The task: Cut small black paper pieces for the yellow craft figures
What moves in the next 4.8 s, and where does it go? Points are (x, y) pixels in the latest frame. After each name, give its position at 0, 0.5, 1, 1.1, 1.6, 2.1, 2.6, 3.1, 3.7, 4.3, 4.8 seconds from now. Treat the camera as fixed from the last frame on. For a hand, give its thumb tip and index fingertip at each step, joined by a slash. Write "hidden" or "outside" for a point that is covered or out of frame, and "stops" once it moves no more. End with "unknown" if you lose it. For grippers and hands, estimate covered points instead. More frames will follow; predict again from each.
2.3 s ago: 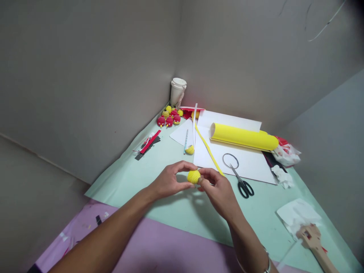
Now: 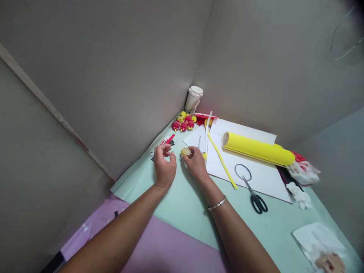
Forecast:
yellow paper cone: (204, 156) (204, 156) (204, 156) (204, 156) (204, 156) (203, 157) (203, 157) (208, 154) (199, 149) (187, 149) (186, 150)
left hand: (172, 153)/(170, 147) (173, 154)/(174, 149) (173, 154)/(173, 149) (173, 154)/(173, 150) (173, 154)/(173, 149) (173, 150)/(172, 149) (205, 177)/(200, 180) (183, 157)/(181, 155) (208, 183)/(198, 188) (207, 193)/(197, 194) (207, 193)/(197, 194)
right hand: (184, 155)/(188, 148) (184, 156)/(187, 148) (183, 157)/(189, 147) (183, 157)/(189, 146) (209, 154)/(214, 148) (201, 159)/(207, 150) (201, 159)/(205, 152) (207, 155)/(207, 150) (197, 152)/(198, 143) (188, 154)/(186, 145) (188, 154)/(185, 144)

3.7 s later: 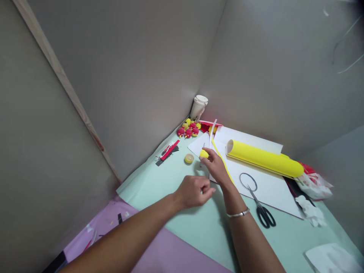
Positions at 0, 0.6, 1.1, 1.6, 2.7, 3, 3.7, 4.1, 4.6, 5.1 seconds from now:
yellow paper cone: (204, 155) (192, 155) (191, 156) (190, 155) (190, 156) (190, 155) (191, 155) (196, 149) (201, 151) (204, 150)
left hand: (212, 190)/(202, 194) (211, 200)/(201, 200) stops
right hand: (201, 157)/(202, 149) (193, 159)/(191, 150) (192, 160)/(190, 149) (192, 160)/(189, 149) (191, 160)/(190, 151) (191, 159)/(190, 151) (192, 159)/(191, 151) (195, 153)/(198, 146) (205, 149)/(202, 152) (208, 148)/(204, 150)

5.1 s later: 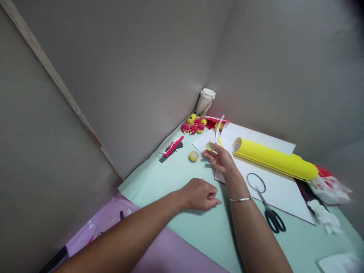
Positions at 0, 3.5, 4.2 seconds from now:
yellow paper cone: (210, 147) (204, 151) (204, 151)

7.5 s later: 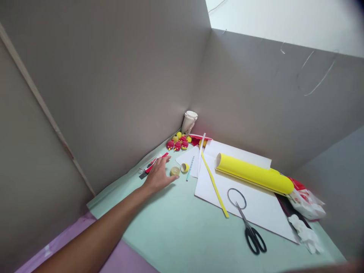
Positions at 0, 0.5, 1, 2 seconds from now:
yellow paper dome: (175, 172) (174, 171) (174, 171) (178, 158)
left hand: (177, 175)/(171, 158) (177, 177)/(174, 160) (177, 178)/(174, 160) (181, 163)/(178, 150)

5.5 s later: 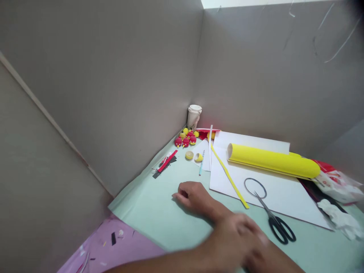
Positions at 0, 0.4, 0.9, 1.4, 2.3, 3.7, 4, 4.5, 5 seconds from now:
bunch of red, black and white paper strips: (166, 163) (169, 158) (169, 160) (169, 161) (174, 158) (167, 163) stops
black paper strip: hidden hidden (171, 161) (171, 162) (179, 163) (206, 182) (233, 199) (234, 194) (233, 193)
right hand: (176, 196)/(181, 199) (176, 195)/(181, 197) (176, 195)/(181, 197) (176, 196)/(182, 198) (181, 182)/(181, 179) (241, 172)/(227, 183) (239, 196)/(233, 216) (246, 195)/(240, 207) (249, 195)/(242, 209)

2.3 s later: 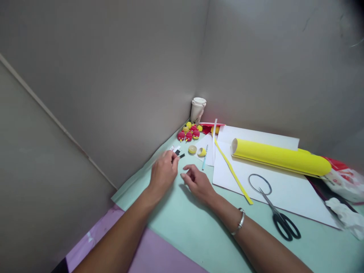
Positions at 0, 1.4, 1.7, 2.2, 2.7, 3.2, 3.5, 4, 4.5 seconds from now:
bunch of red, black and white paper strips: (176, 152) (169, 156) stops
black paper strip: (181, 156) (209, 176) (236, 195) (238, 190) (236, 189) (230, 192) (230, 189) (233, 188) (215, 187)
black-handled scissors: (281, 219) (281, 219) (281, 219) (281, 219) (281, 219) (281, 219) (281, 219) (281, 219) (267, 193)
left hand: (177, 159)/(177, 161) (204, 174)/(203, 177) (230, 189)/(227, 192) (225, 178)/(225, 184) (225, 179)/(217, 189) (235, 191)/(233, 191) (233, 188)/(231, 189) (239, 198)/(238, 192) (233, 188)/(229, 201)
right hand: (183, 176)/(183, 173) (246, 167)/(230, 178) (243, 192)/(236, 211) (251, 191)/(244, 203) (254, 191)/(246, 205) (245, 194)/(242, 209) (257, 194)/(248, 201) (250, 195)/(247, 206) (253, 197)/(250, 203)

